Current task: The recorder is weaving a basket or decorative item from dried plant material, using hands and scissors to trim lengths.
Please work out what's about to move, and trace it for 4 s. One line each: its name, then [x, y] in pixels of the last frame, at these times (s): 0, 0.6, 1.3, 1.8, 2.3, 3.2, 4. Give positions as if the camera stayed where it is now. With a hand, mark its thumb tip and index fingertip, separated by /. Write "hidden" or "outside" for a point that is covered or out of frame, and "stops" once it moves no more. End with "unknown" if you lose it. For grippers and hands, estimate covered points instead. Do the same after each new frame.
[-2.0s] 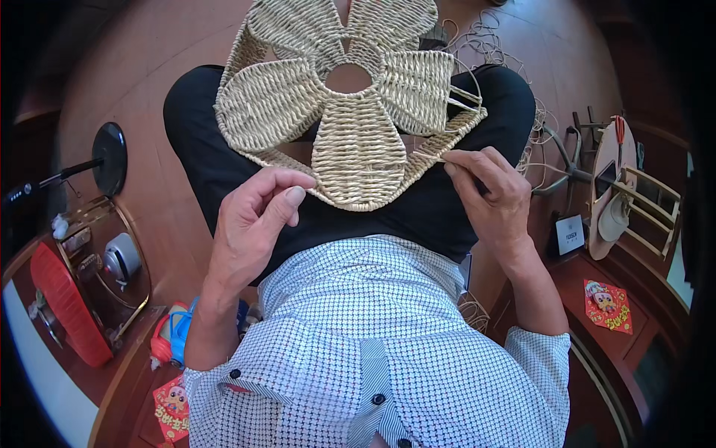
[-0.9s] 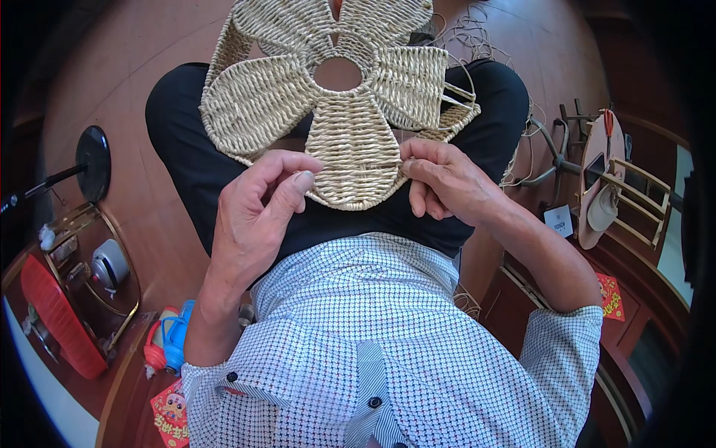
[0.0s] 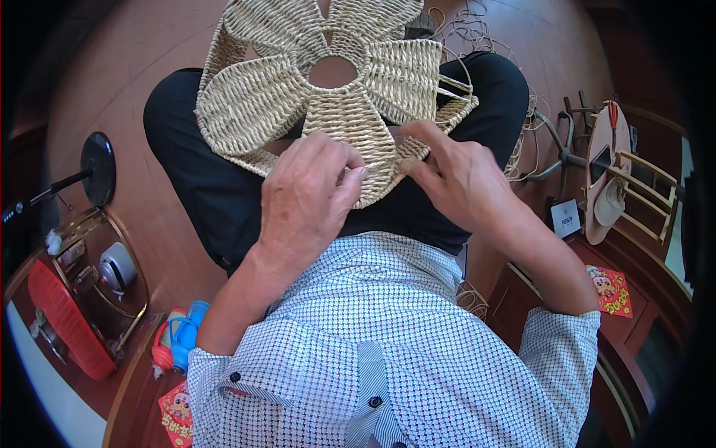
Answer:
twisted straw weaving strand: [398, 159] [369, 164] [367, 170] [470, 186] [463, 178] [385, 160] [427, 161]
left hand: [355, 171]/[350, 165] [328, 172]/[324, 164] [329, 193]/[334, 173] [324, 201]/[338, 178] [322, 200]/[337, 176] [339, 186]/[350, 168] [363, 167]/[349, 170]
right hand: [414, 163]/[407, 139] [370, 172]/[371, 157] [376, 173]/[379, 165] [377, 183]/[372, 169] [380, 190]/[364, 169] [401, 158]/[397, 140] [443, 169]/[442, 160]

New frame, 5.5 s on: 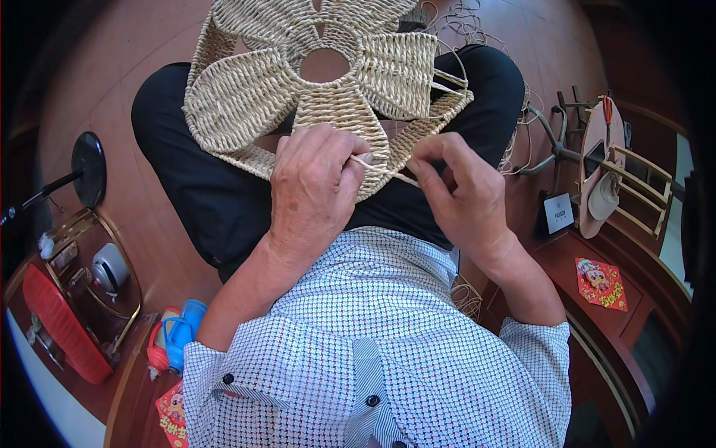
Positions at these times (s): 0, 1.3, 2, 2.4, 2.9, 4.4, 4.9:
twisted straw weaving strand: [403, 177] [424, 162] [427, 176] [421, 162] [425, 165] [426, 133] [433, 148]
left hand: [361, 158]/[356, 152] [331, 166]/[334, 159] [338, 170]/[348, 158] [319, 154]/[321, 136] [330, 173]/[328, 166] [322, 177]/[320, 176] [320, 173]/[318, 172]
right hand: [422, 165]/[424, 154] [386, 157]/[384, 121] [387, 153]/[381, 130] [379, 160]/[369, 137] [382, 161]/[373, 138] [384, 162]/[376, 158] [421, 153]/[423, 145]

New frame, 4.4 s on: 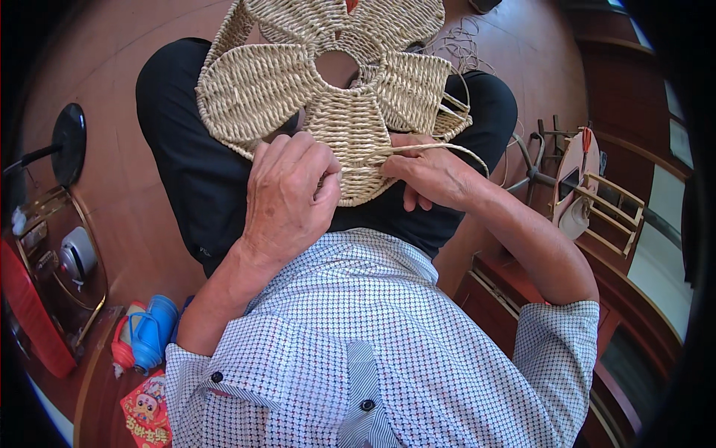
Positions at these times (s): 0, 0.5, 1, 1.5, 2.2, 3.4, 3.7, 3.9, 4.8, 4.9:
twisted straw weaving strand: [431, 146] [430, 160] [474, 157] [438, 161] [436, 161] [438, 161] [438, 161] [438, 161] [444, 161] [448, 163]
left hand: [327, 175]/[326, 174] [326, 172]/[325, 170] [323, 168]/[320, 166] [325, 167]/[320, 166] [319, 187]/[336, 168] [322, 191]/[343, 165] [319, 175]/[332, 161] [295, 168]/[305, 157] [390, 164]/[401, 144] [342, 136]/[353, 120]
right hand: [384, 169]/[374, 164] [425, 163]/[425, 156] [565, 153]/[565, 147] [371, 192]/[361, 167] [360, 202]/[353, 170] [359, 198]/[357, 168] [357, 198]/[357, 169] [354, 195]/[353, 168] [469, 164]/[447, 154] [491, 163]/[468, 157]

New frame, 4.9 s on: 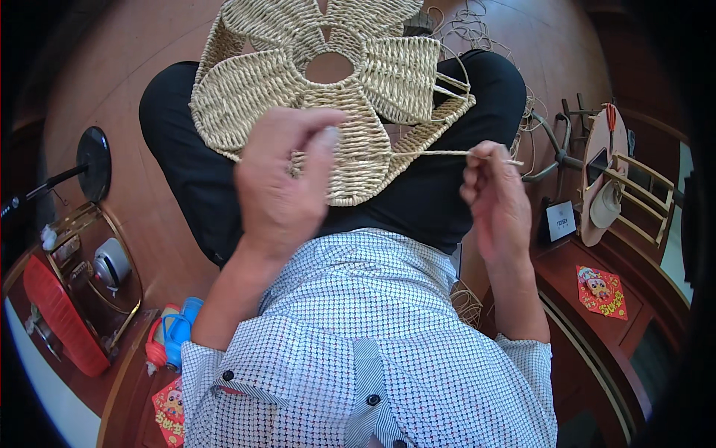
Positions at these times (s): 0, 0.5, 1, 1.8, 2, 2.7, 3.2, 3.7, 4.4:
twisted straw weaving strand: [453, 153] [499, 160] [451, 159] [412, 155] [406, 161] [410, 227] [419, 232] [424, 232] [425, 234]
left hand: [328, 138]/[337, 120] [227, 131]/[233, 119] [260, 138]/[263, 128] [269, 137]/[271, 127] [270, 137]/[273, 127] [291, 157]/[295, 145] [332, 186]/[344, 166] [329, 189]/[343, 168] [333, 180]/[339, 169]
right hand: [501, 148]/[476, 144] [623, 145]/[610, 120] [479, 157]/[470, 146] [430, 163]/[434, 154] [425, 171]/[430, 164] [394, 157]/[391, 129] [381, 159]/[364, 146] [362, 163]/[356, 150] [358, 165]/[354, 147]

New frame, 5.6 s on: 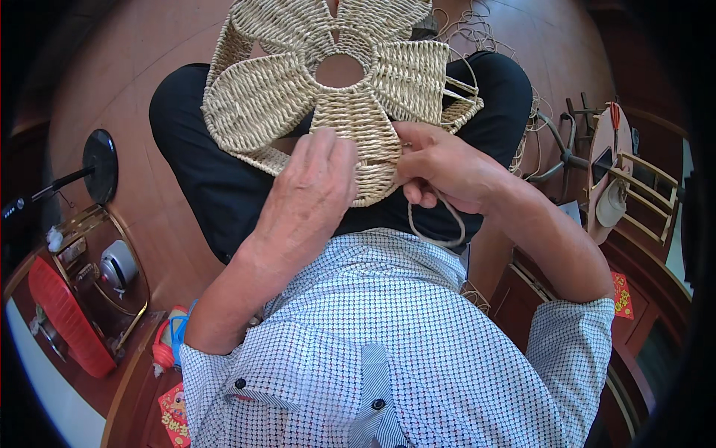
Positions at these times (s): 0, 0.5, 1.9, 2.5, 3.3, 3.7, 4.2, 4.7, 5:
twisted straw weaving strand: [436, 241] [308, 162] [288, 175] [195, 224] [381, 146] [390, 251] [394, 247] [389, 244] [379, 244]
left hand: [344, 171]/[345, 163] [191, 175]/[189, 166] [270, 171]/[265, 166] [150, 223]/[143, 208] [289, 163]/[290, 148] [310, 157]/[308, 147] [317, 184]/[321, 168] [295, 174]/[299, 154] [292, 169]/[292, 140]
right hand: [395, 172]/[372, 150] [437, 172]/[400, 125] [399, 157]/[407, 136] [265, 234]/[277, 229] [435, 151]/[421, 127] [382, 166]/[379, 148] [384, 171]/[382, 159] [379, 170]/[384, 166] [377, 181]/[378, 176]

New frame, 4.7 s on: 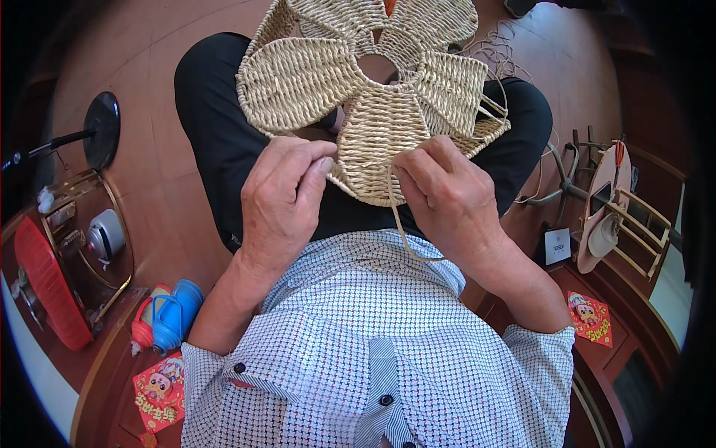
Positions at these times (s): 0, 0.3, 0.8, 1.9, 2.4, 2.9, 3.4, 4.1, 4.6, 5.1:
twisted straw weaving strand: [408, 246] [398, 245] [391, 240] [214, 164] [176, 182] [376, 92] [372, 92] [327, 161] [320, 159] [359, 167]
left hand: [323, 163]/[331, 145] [320, 158]/[325, 129] [328, 160]/[338, 118] [109, 182]/[99, 160] [31, 223]/[12, 211] [342, 160]/[347, 146] [303, 131]/[311, 126] [300, 158]/[314, 142] [302, 152]/[305, 144] [322, 189]/[339, 168]
right hand: [408, 173]/[414, 170] [403, 183]/[406, 179] [373, 165]/[380, 161] [361, 185]/[362, 151] [306, 180]/[314, 162] [390, 137]/[391, 166] [457, 121]/[426, 130] [384, 190]/[379, 168] [387, 196]/[378, 172] [386, 196]/[378, 173]

